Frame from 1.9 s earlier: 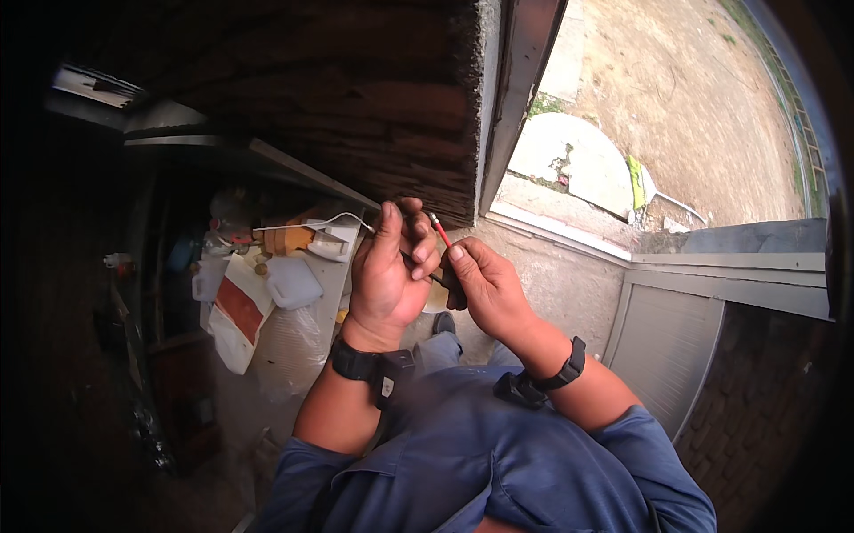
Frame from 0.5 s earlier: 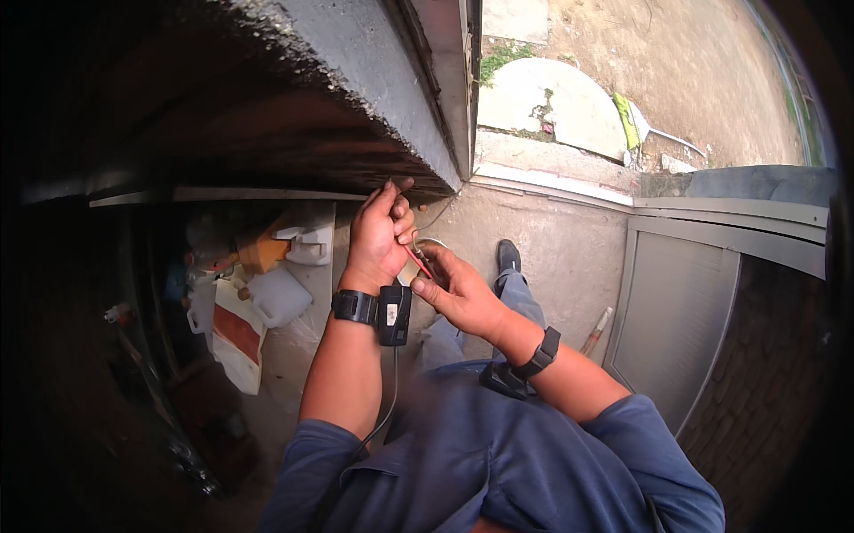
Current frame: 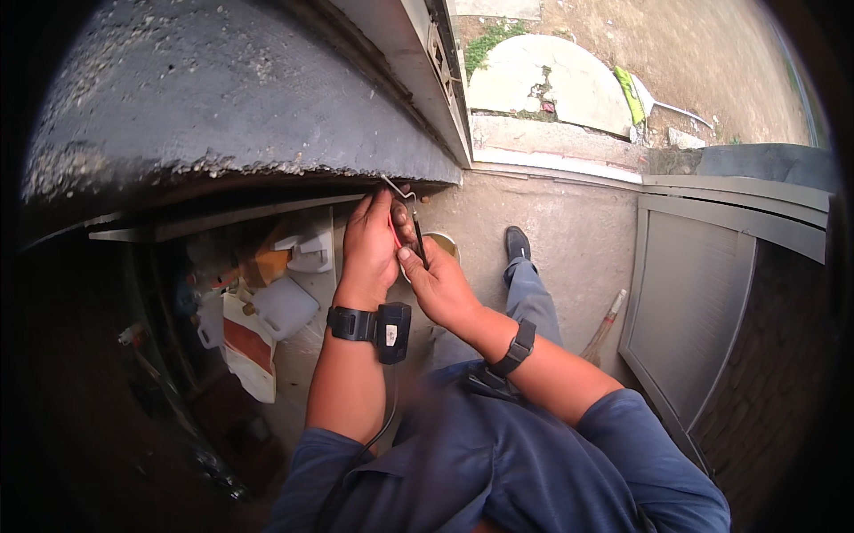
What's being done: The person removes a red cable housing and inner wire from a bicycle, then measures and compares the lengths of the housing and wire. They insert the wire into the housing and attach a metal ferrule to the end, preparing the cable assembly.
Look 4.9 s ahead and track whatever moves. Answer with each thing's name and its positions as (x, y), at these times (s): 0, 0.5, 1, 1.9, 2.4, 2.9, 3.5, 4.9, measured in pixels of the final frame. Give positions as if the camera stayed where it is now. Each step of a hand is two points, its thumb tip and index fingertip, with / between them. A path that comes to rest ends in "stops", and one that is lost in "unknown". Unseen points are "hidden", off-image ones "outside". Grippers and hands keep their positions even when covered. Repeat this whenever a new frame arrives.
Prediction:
red cable housing: (396, 236) hidden hidden hidden (563, 273) (714, 213) (740, 86) outside
black cable housing with inner wire: (420, 245) (413, 219) (400, 223) (429, 236) (592, 302) (710, 252) (756, 154) outside
left hand: (386, 189)/(405, 188) (380, 191)/(402, 187) (376, 194)/(401, 195) (393, 210)/(419, 205) (560, 272)/(574, 260) (737, 144)/(728, 130) outside outside
right hand: (404, 252)/(402, 253) (389, 213)/(382, 210) (383, 212)/(376, 214) (401, 228)/(391, 230) (562, 284)/(535, 273) (699, 230)/(678, 228) (743, 136)/(728, 138) outside

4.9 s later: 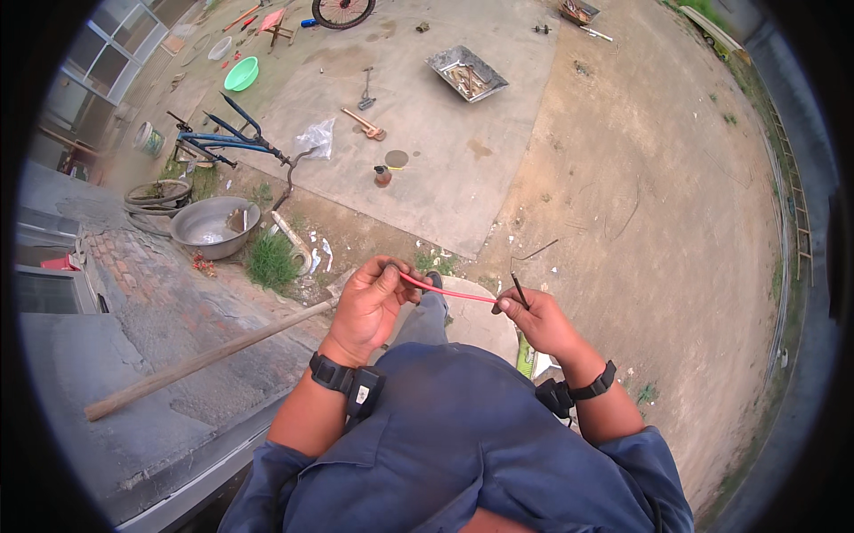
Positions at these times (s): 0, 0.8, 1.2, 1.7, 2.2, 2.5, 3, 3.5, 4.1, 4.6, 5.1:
red cable housing: (464, 296) (444, 91) (419, 56) (379, 57) (368, 11) (358, 2) (335, 3) (284, 6) outside outside outside
black cable housing with inner wire: (526, 305) (505, 101) (525, 61) (489, 15) outside outside outside outside outside outside outside
left hand: (390, 270)/(401, 267) (364, 85)/(368, 83) (310, 75)/(315, 74) (293, 63)/(298, 63) (288, 32)/(292, 32) (284, 21)/(289, 20) (264, 31)/(269, 28) (225, 40)/(229, 39) (226, 14)/(228, 15) outside outside
right hand: (502, 303)/(498, 309) (486, 97)/(486, 112) (516, 62)/(520, 71) (475, 17)/(478, 24) outside/(434, 3) outside outside outside outside outside outside

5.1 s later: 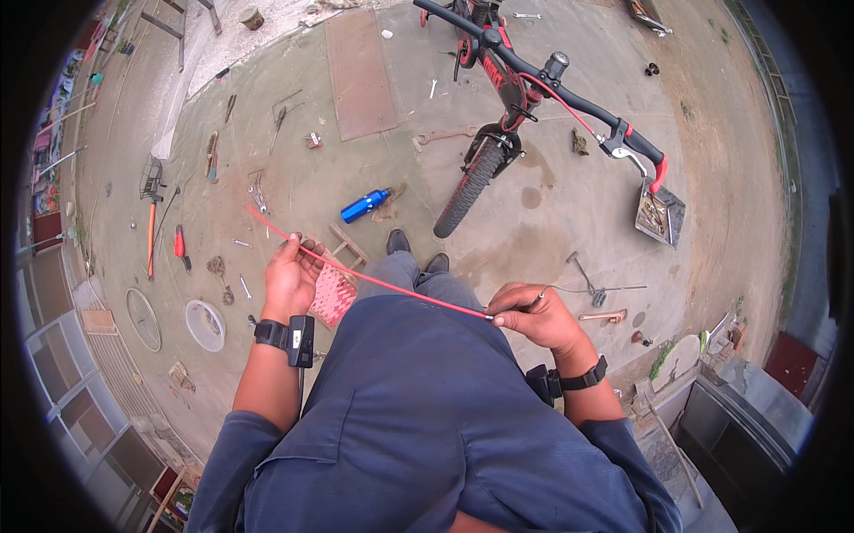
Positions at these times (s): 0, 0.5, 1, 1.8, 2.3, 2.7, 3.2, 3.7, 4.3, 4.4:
red cable housing: (363, 277) (378, 241) (330, 133) (346, 171) (357, 185) (377, 186) (360, 166) (364, 161) stops
black cable housing with inner wire: (532, 306) (530, 308) (450, 216) (473, 295) (435, 266) (422, 245) (413, 238) (424, 239) stops
left hand: (294, 235)/(301, 237) (319, 189)/(327, 193) (314, 82)/(318, 87) (352, 128)/(353, 132) (374, 170)/(370, 173) (393, 180)/(400, 178) (373, 170)/(380, 165) stops
right hand: (495, 321)/(492, 314) (499, 316)/(494, 310) (428, 208)/(426, 207) (523, 312)/(510, 290) (518, 331)/(520, 315) (501, 336)/(505, 318) (499, 322)/(500, 299) (505, 308)/(504, 290) stops

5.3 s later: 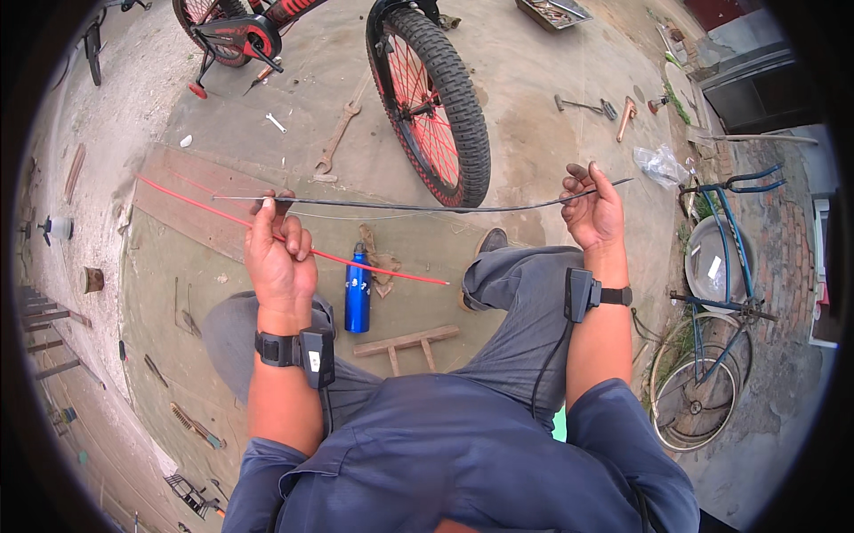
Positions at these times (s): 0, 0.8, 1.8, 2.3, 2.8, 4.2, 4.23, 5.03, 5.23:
red cable housing: (288, 243) (292, 246) (286, 242) (278, 232) stops
black cable housing with inner wire: (454, 209) (490, 190) (472, 185) (451, 185) (455, 180) (455, 178) (455, 178) (462, 180) (456, 183)
left hand: (265, 202)/(271, 194) (252, 202)/(265, 199) (256, 201)/(268, 204) (277, 197)/(277, 189) stops
right hand: (594, 168)/(574, 170) (578, 176)/(569, 155) (576, 173)/(570, 156) (584, 174)/(578, 156) (573, 176)/(570, 160) stops

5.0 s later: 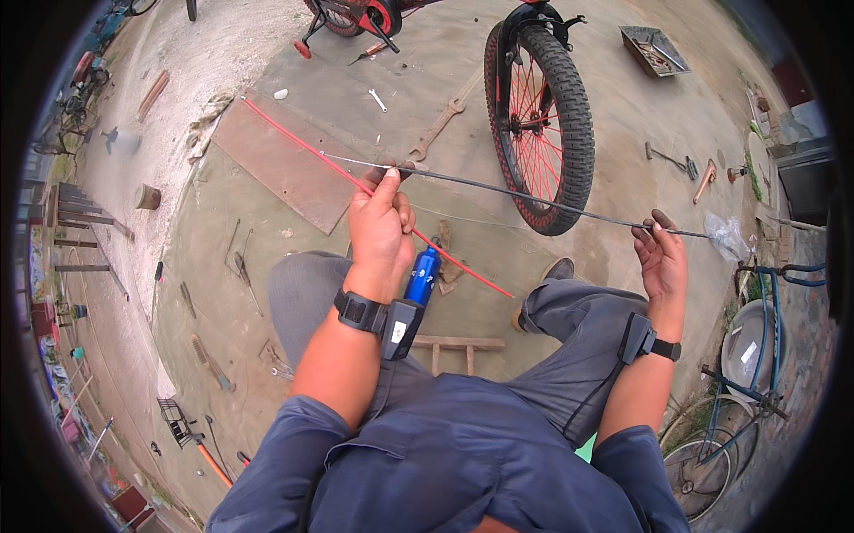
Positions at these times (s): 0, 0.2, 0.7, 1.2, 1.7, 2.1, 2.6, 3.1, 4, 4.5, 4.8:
red cable housing: (375, 198) (375, 197) (374, 196) (375, 196) (375, 196) (382, 187) (386, 181) (382, 181) stops
black cable housing with inner wire: (555, 204) (556, 206) (556, 206) (557, 206) (558, 206) (563, 204) (573, 207) stops
right hand: (658, 225)/(654, 212) (658, 227)/(654, 212) (658, 227)/(655, 212) (657, 226)/(653, 212) (657, 226)/(654, 212) (670, 227)/(667, 216) (671, 232)/(669, 221) (669, 231)/(667, 221) stops

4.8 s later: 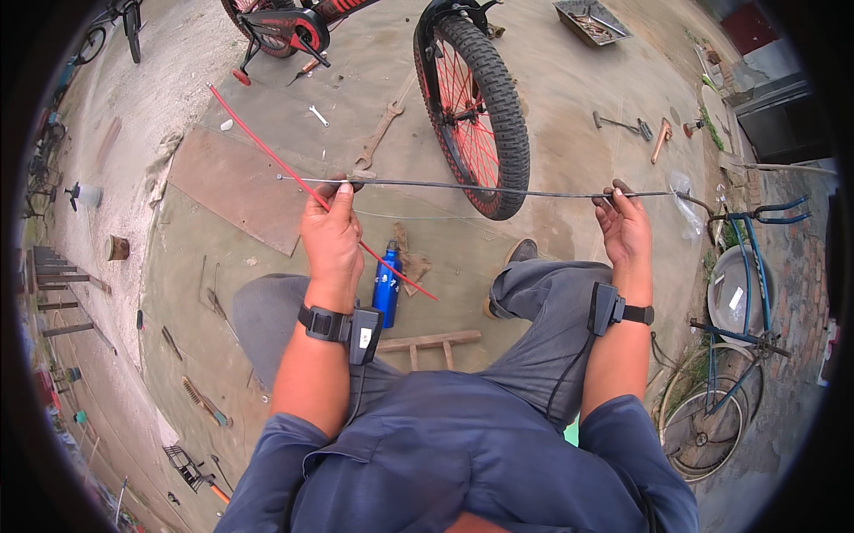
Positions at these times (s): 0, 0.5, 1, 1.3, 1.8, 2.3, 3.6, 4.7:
red cable housing: (319, 200) (319, 198) (322, 200) (322, 199) (322, 200) (324, 208) (346, 200) (385, 192)
black cable housing with inner wire: (511, 191) (509, 190) (512, 196) (509, 194) (512, 194) (498, 184) (474, 222) (590, 218)
left hand: (344, 184)/(344, 179) (346, 184)/(344, 179) (347, 184)/(347, 182) (347, 184)/(347, 182) (344, 184)/(346, 185) (334, 184)/(341, 186) (372, 187)/(375, 195) (401, 203)/(406, 201)
right hand: (617, 190)/(614, 181) (619, 190)/(616, 182) (620, 189)/(616, 182) (619, 189)/(615, 182) (617, 190)/(613, 183) (607, 190)/(601, 192) (523, 212)/(518, 203) (572, 220)/(566, 213)

